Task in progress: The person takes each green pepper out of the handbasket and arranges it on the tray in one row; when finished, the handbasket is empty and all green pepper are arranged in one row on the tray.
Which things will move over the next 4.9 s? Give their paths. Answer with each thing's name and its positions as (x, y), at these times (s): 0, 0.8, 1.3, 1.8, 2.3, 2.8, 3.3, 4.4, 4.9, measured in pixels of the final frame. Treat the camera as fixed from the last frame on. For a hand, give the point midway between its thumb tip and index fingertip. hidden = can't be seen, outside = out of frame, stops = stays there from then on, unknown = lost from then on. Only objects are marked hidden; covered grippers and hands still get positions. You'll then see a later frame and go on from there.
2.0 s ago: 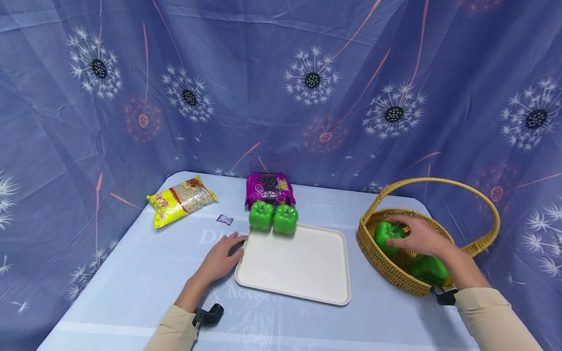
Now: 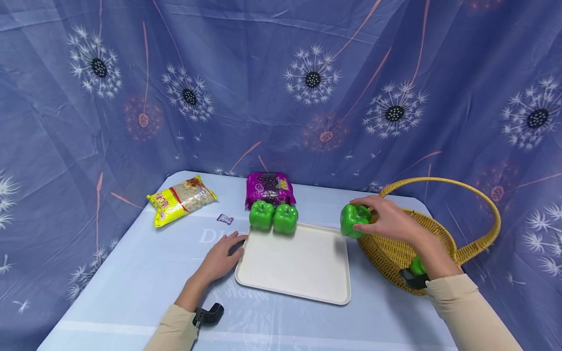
green bell pepper: (356, 220) (336, 224) (326, 225) (318, 225) (310, 224) stops
right hand: (354, 217) (332, 221) (323, 222) (314, 222) (306, 220) (306, 219) (317, 216) (366, 227) (388, 235)

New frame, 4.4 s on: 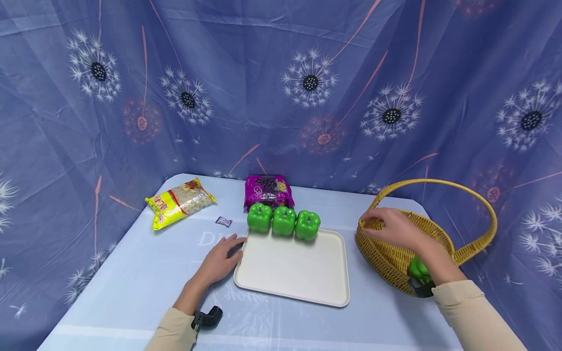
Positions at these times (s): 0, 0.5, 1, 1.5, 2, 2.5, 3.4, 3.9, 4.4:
green bell pepper: (424, 270) (424, 270) (424, 270) (428, 270) (417, 262) (416, 264) (414, 261) (401, 242) (401, 242)
right hand: (364, 228) (386, 237) (406, 257) (414, 263) (405, 243) (402, 250) (404, 248) (398, 235) (398, 236)

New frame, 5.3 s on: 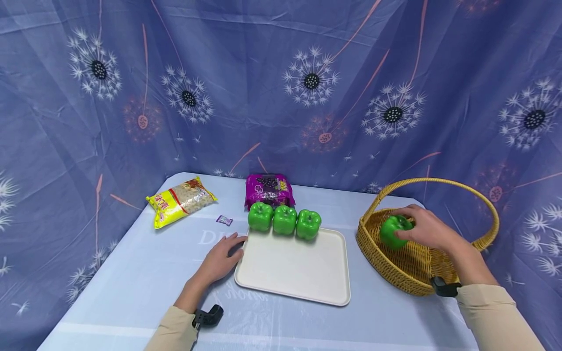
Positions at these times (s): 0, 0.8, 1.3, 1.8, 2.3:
green bell pepper: (396, 232) (380, 230) (357, 230) (340, 231) (333, 231)
right hand: (396, 225) (379, 225) (355, 226) (338, 228) (332, 228)

